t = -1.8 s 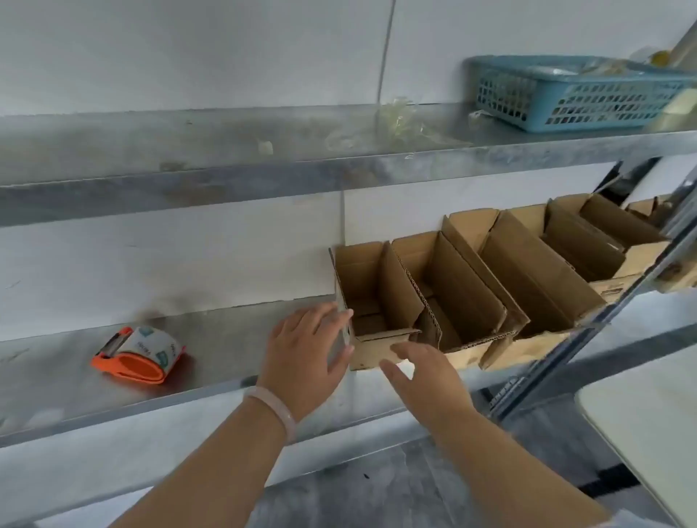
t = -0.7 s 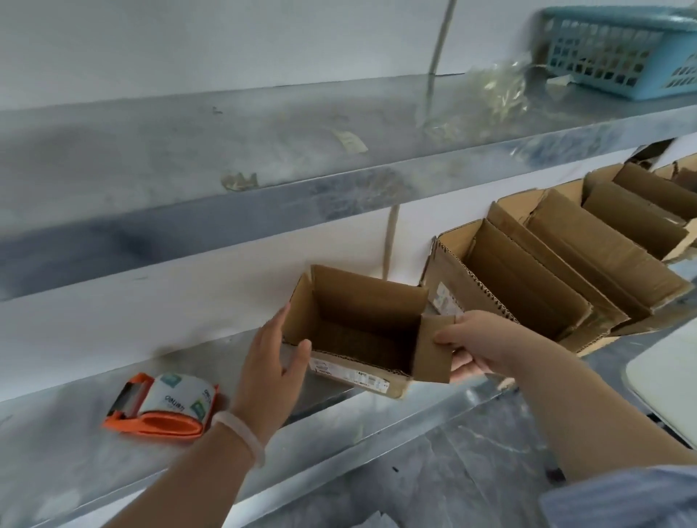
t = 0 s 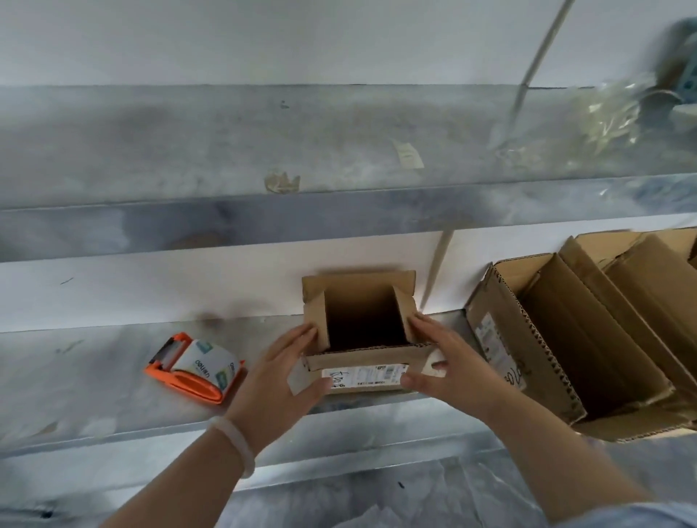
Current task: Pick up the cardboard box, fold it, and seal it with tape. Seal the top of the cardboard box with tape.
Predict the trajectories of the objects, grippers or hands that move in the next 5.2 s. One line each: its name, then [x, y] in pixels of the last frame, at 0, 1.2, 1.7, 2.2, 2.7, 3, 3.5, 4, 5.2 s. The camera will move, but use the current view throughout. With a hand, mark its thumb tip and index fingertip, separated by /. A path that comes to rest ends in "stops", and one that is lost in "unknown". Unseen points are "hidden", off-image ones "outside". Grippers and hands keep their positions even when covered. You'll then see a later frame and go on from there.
small cardboard box with white label: [363, 335] [361, 341] [360, 347] [352, 351] [345, 350] [344, 352] [344, 353] [351, 357] [360, 386]
orange tape dispenser with tape roll: [196, 369] [196, 369] [196, 369] [196, 369] [196, 369] [195, 365] [197, 365] [271, 318] [388, 317]
left hand: [330, 375]/[316, 324] [325, 349]/[292, 277] [320, 344]/[318, 320] [316, 329]/[312, 324] [312, 335]/[310, 325] [212, 359]/[178, 369] [211, 359]/[211, 366] [232, 327]/[249, 307] [362, 332]/[386, 325]
right hand: [399, 382]/[408, 314] [399, 359]/[431, 267] [400, 343]/[393, 319] [389, 333]/[384, 316] [372, 352]/[374, 324] [370, 352]/[374, 325] [371, 350]/[375, 323] [375, 351]/[377, 327] [422, 322]/[379, 305]

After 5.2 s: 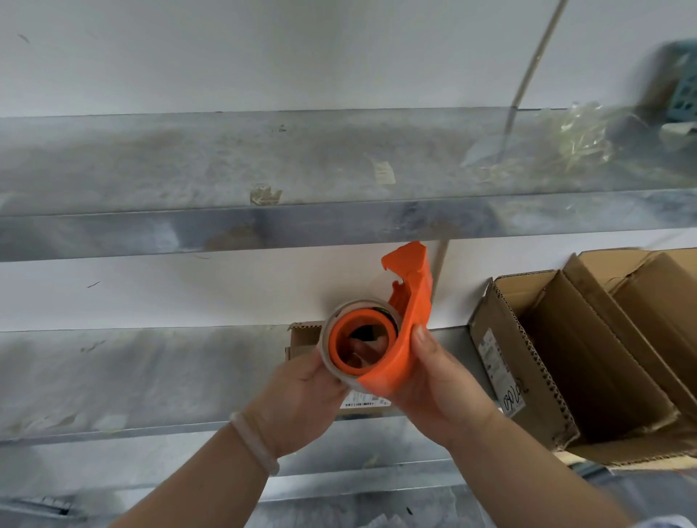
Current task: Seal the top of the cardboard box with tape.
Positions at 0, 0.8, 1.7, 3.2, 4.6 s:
orange tape dispenser with tape roll: [381, 327] [388, 355] [391, 345] [391, 343] [377, 345]
left hand: [346, 337]/[374, 333] [369, 355]/[371, 335] [341, 337]/[352, 319] [368, 326]/[362, 318] [345, 296]/[347, 307]
right hand: [400, 328]/[370, 314] [403, 378]/[393, 308] [399, 383]/[398, 348] [401, 367]/[389, 346] [390, 381]/[381, 322]

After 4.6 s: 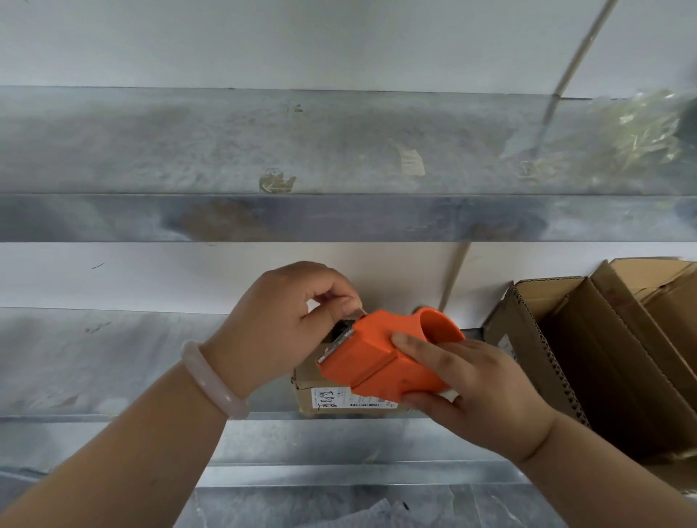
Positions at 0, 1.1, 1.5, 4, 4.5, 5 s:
orange tape dispenser with tape roll: [392, 353] [424, 334] [395, 335] [407, 300] [391, 332] [380, 339]
left hand: [358, 297]/[361, 308] [234, 297]/[246, 302] [212, 284]/[224, 286] [238, 318]/[245, 319] [218, 309]/[222, 312] [218, 303]/[221, 308]
right hand: [402, 390]/[396, 326] [432, 357]/[399, 288] [398, 352]/[364, 292] [408, 329]/[362, 281] [401, 356]/[356, 295] [395, 366]/[356, 294]

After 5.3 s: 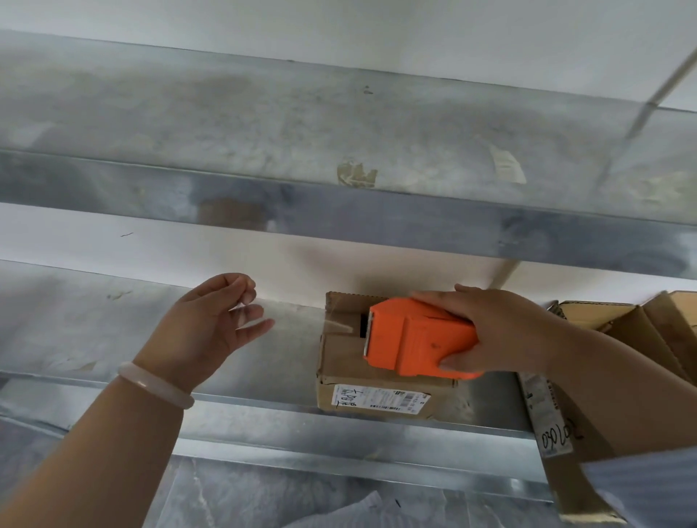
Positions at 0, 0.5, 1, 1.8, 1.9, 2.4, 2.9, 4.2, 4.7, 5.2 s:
small cardboard box with white label: [362, 364] [362, 364] [362, 364] [374, 369] [375, 369] [378, 370] hidden [370, 372] stops
orange tape dispenser with tape roll: [421, 340] [465, 318] hidden hidden hidden hidden hidden hidden hidden [442, 336]
left hand: [248, 282]/[252, 290] [266, 275]/[273, 277] unknown
right hand: [437, 366]/[404, 291] [488, 349]/[442, 277] unknown

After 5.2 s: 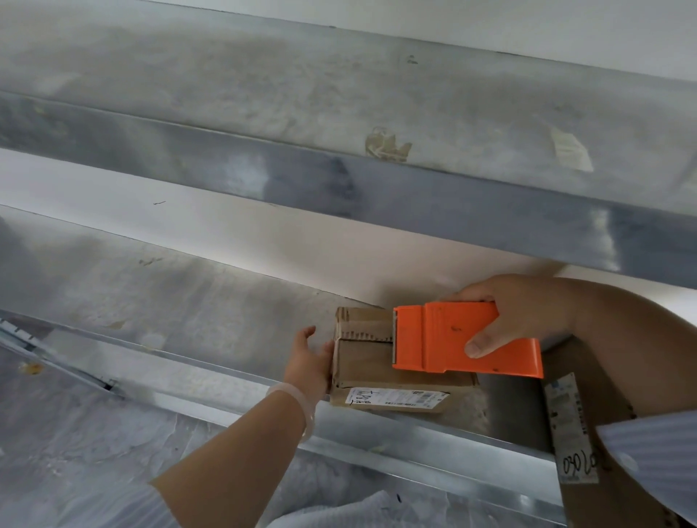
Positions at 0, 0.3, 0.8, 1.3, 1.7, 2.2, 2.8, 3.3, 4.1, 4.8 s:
small cardboard box with white label: [383, 365] [387, 363] [403, 368] [405, 369] [406, 371] [399, 370] [406, 365] [415, 368] [373, 355] [325, 346]
orange tape dispenser with tape roll: [465, 340] [465, 339] [464, 335] [466, 332] [470, 334] [484, 340] [536, 356] [530, 363] [476, 360] [423, 355]
left hand: [331, 341]/[325, 335] [326, 312]/[319, 302] [363, 328]/[363, 294] [363, 328]/[362, 298] [375, 337]/[365, 298] [377, 338]/[368, 296] [378, 341]/[371, 298] [416, 362]/[406, 330] [374, 372]/[371, 325] [344, 317]/[350, 286]
right hand: [469, 346]/[437, 311] [464, 357]/[439, 316] [459, 346]/[451, 295] [460, 330]/[456, 304] [465, 332]/[457, 309] [483, 346]/[468, 312] [544, 360]/[524, 330] [526, 365]/[516, 335] [477, 359]/[472, 332] [421, 353]/[416, 333]

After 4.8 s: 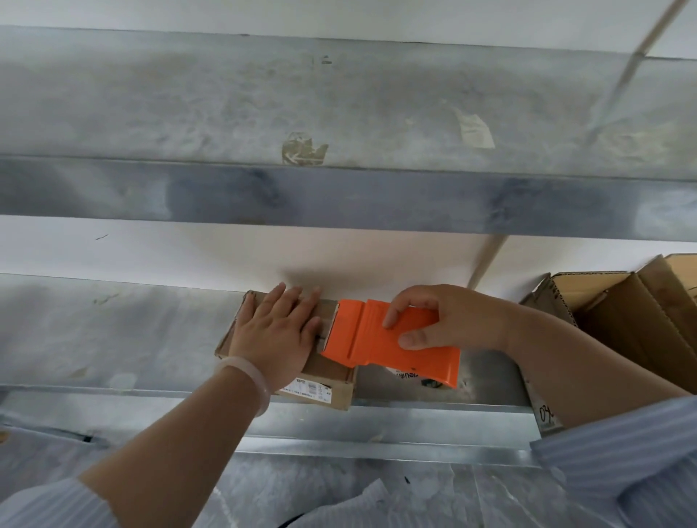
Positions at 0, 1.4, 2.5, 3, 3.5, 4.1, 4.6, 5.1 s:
orange tape dispenser with tape roll: [392, 341] [467, 374] [412, 389] [450, 389] [433, 387] [404, 386] [451, 341] [425, 342]
right hand: [390, 339]/[382, 321] [472, 381]/[448, 355] [389, 382]/[388, 365] [438, 395]/[431, 374] [403, 375]/[398, 357] [382, 370]/[379, 356] [448, 366]/[419, 321] [439, 390]/[425, 380]

